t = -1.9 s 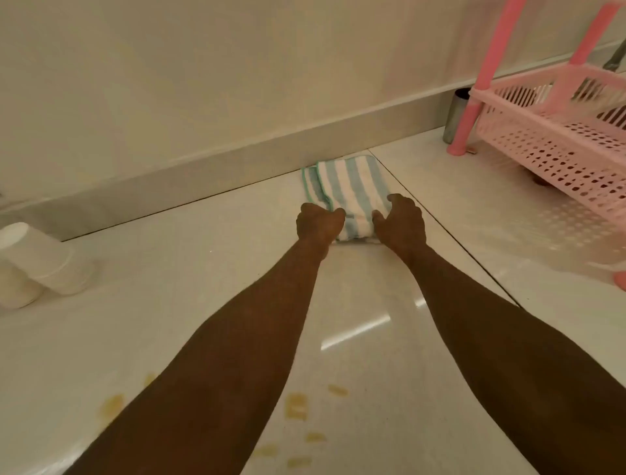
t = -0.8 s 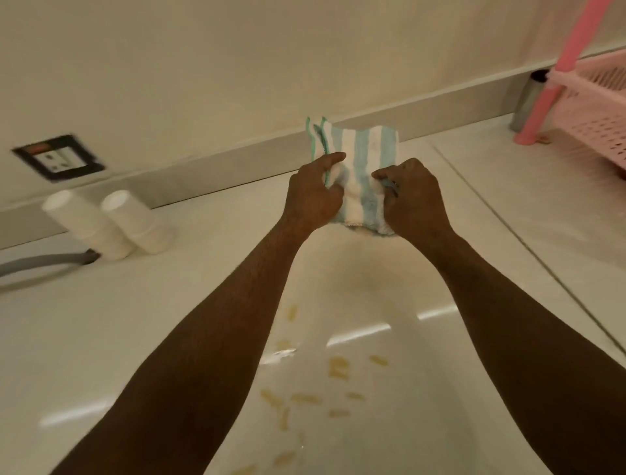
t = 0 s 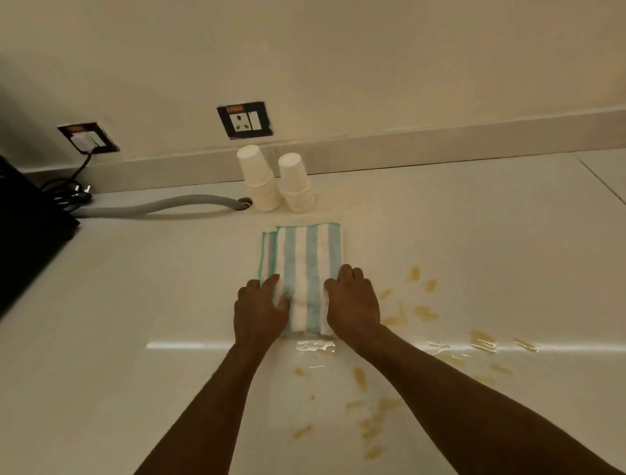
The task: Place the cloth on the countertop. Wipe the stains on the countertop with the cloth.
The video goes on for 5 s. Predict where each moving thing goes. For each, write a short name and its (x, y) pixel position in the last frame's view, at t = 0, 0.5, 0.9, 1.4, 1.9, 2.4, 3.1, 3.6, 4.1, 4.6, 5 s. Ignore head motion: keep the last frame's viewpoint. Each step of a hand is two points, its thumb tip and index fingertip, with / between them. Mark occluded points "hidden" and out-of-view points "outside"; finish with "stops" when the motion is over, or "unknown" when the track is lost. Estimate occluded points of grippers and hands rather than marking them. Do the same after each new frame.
blue and white striped cloth: (303, 277) (293, 273) (356, 255) (559, 288) (344, 268) (385, 271) (515, 310) (322, 267) (278, 303) (491, 314) (556, 372)
left hand: (286, 293)/(271, 276) (238, 284)/(220, 269) (242, 288)/(223, 270) (244, 288)/(224, 270) (242, 287)/(224, 269) (240, 287)/(225, 269) (231, 316)/(210, 291) (222, 310)/(209, 289) (217, 322)/(204, 296) (244, 375)/(220, 342) (243, 379)/(217, 347)
right hand: (334, 297)/(330, 285) (268, 277)/(282, 248) (343, 254)/(346, 234) (537, 284)/(558, 268) (330, 270)/(340, 249) (380, 274)/(383, 250) (492, 303)/(513, 290) (285, 275)/(307, 249) (266, 318)/(264, 288) (486, 323)/(484, 290) (516, 363)/(532, 332)

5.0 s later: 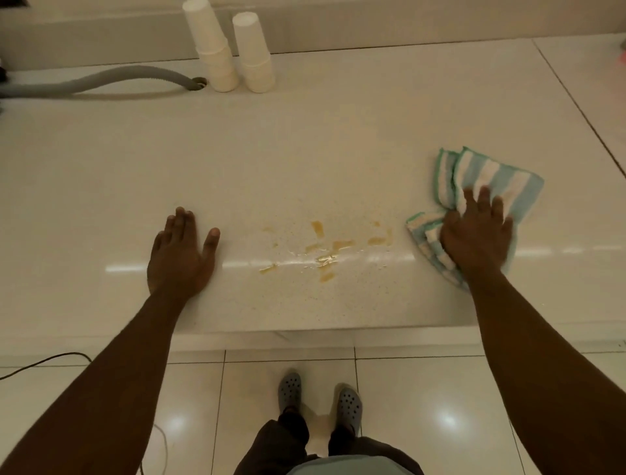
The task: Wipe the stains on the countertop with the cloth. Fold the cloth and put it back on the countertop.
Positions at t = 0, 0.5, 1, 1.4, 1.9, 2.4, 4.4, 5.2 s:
blue and white striped cloth: (476, 214) (287, 188) (238, 251) (411, 201) (512, 249) (358, 254) (341, 224) (459, 104)
left hand: (212, 232)/(184, 213) (199, 226)/(183, 210) (185, 224)/(169, 205) (216, 236)/(189, 211) (216, 236)/(191, 213) (187, 228)/(181, 208) (309, 201)/(313, 181) (402, 74)/(426, 65)
right hand: (447, 210)/(464, 186) (265, 191)/(277, 164) (227, 266)/(232, 230) (407, 210)/(411, 181) (491, 250)/(512, 225) (330, 258)/(351, 229) (390, 173)/(359, 187) (528, 73)/(507, 73)

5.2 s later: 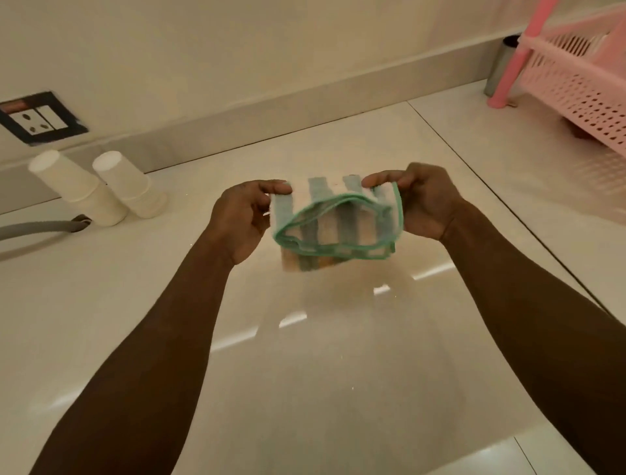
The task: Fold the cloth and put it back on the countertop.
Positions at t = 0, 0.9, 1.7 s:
blue and white striped cloth: (335, 220) (347, 172) (344, 163)
left hand: (271, 199)/(288, 192) (315, 160)/(318, 158) (338, 170)/(320, 149)
right hand: (390, 179)/(370, 185) (370, 147)/(361, 144) (355, 154)/(363, 137)

